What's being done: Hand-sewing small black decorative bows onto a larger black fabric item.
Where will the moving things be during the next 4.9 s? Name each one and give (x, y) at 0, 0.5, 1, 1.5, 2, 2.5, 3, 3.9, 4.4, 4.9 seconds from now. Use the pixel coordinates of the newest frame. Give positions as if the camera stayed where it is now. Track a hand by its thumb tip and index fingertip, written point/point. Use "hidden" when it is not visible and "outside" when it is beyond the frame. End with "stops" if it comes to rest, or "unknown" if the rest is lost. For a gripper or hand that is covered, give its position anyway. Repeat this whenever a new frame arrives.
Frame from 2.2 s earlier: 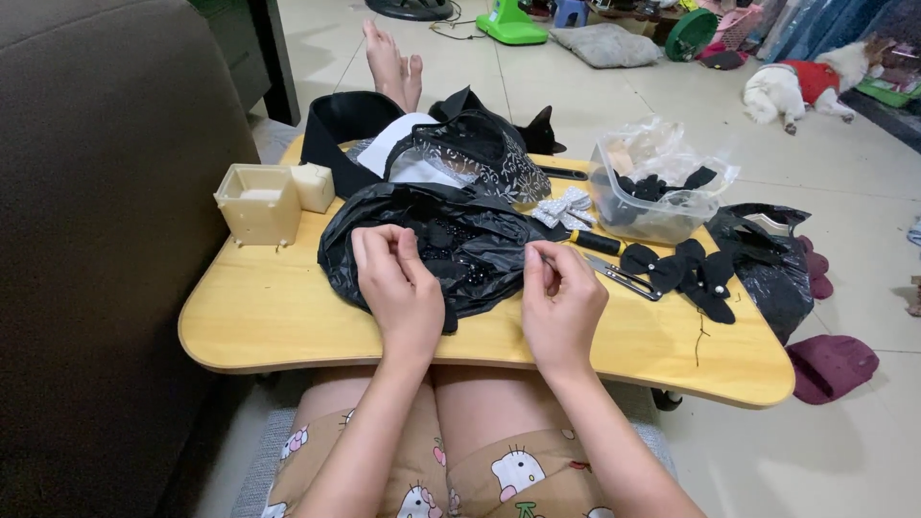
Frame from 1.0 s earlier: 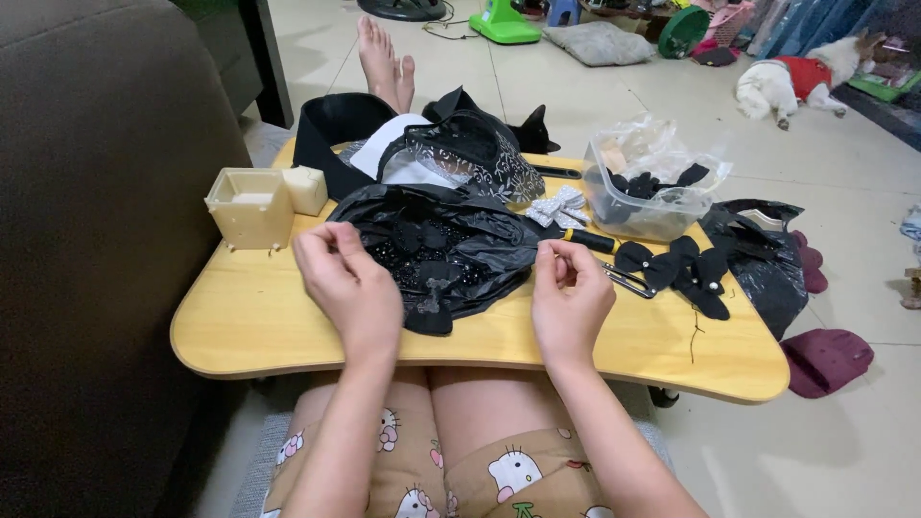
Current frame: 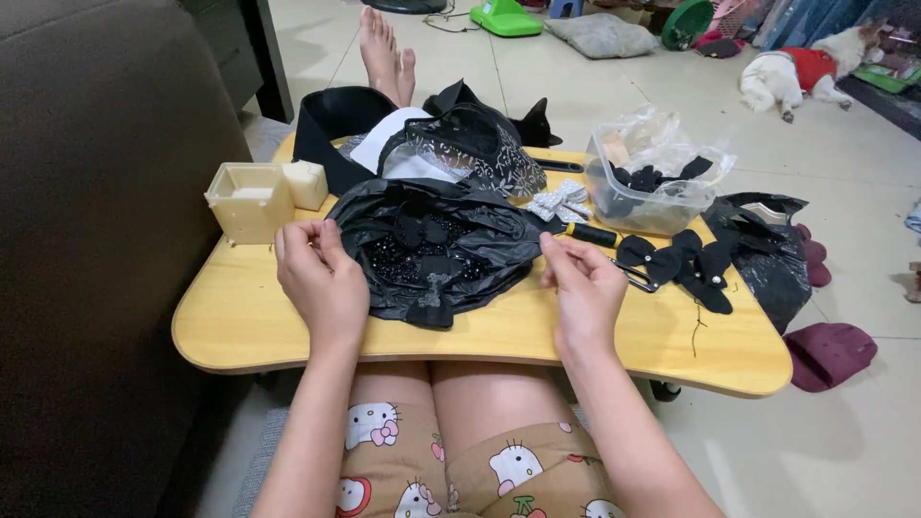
black bow with rhinestone center: (433, 294) (433, 294) (433, 294) (433, 294) (433, 294) (433, 294) (435, 299) (310, 237) (358, 225) (357, 204)
needle with black thread: (541, 248) (544, 233) (545, 242) (548, 243) (548, 250) (514, 320) (512, 320) (534, 307) stops
left hand: (326, 220)/(331, 237) (330, 221)/(335, 238) (333, 221)/(337, 236) (347, 224)/(348, 238) (371, 225)/(367, 233) (427, 252)/(423, 229) (439, 270)/(429, 258) (258, 232)/(248, 225) (370, 238)/(336, 194) (376, 217)/(362, 217)
right hand: (543, 238)/(547, 241) (574, 234)/(574, 243) (575, 232)/(569, 243) (580, 230)/(570, 239) (585, 228)/(575, 241) (549, 235)/(545, 247) (540, 237)/(534, 248) (566, 254)/(573, 247) (572, 252)/(573, 248) (565, 250)/(558, 252)

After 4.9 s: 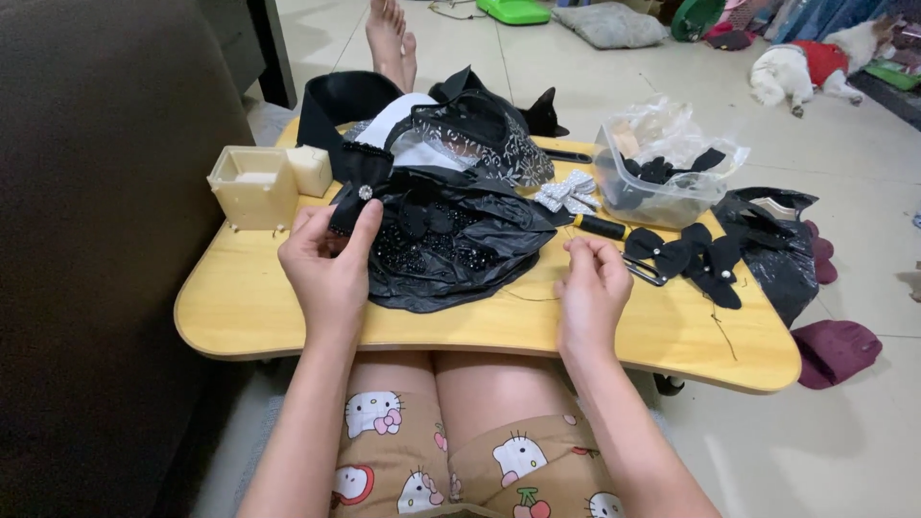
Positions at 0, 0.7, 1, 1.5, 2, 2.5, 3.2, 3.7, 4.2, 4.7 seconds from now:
black bow with rhinestone center: (363, 190) (363, 192) (362, 193) (363, 196) (361, 193) (362, 193) (362, 199) (446, 213) (523, 242) (536, 213)
needle with black thread: (538, 299) (538, 299) (540, 298) (579, 294) (586, 295) (592, 299) (598, 305) (640, 297) stops
left hand: (381, 205)/(367, 205) (380, 206)/(370, 214) (378, 206)/(370, 216) (380, 210)/(371, 219) (372, 206)/(370, 218) (371, 207)/(369, 219) (372, 210)/(370, 223) (447, 232)/(452, 245) (491, 243)/(497, 260) (465, 233)/(495, 240)
right hand: (573, 242)/(566, 244) (568, 243)/(562, 244) (565, 247)/(561, 245) (615, 243)/(614, 241) (656, 240)/(654, 235) (650, 249)/(648, 246) (658, 255)/(654, 250) (636, 240)/(651, 213) (556, 240)/(541, 244) (571, 226)/(553, 233)

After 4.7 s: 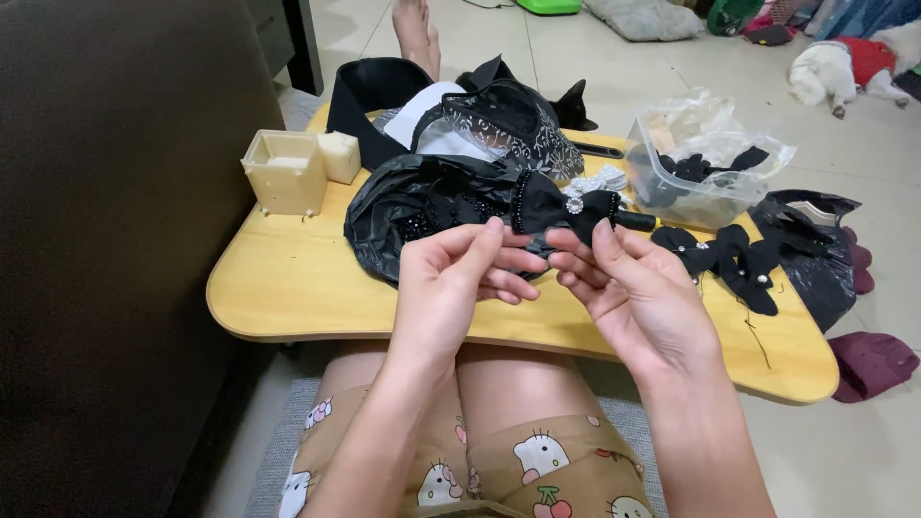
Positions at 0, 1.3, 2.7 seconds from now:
black bow with rhinestone center: (570, 207) (549, 225) (533, 272)
left hand: (496, 225)/(525, 233) (500, 222)/(505, 227) (524, 268)/(523, 267)
right hand: (603, 222)/(583, 228) (588, 240)/(568, 243) (583, 244)/(552, 249)

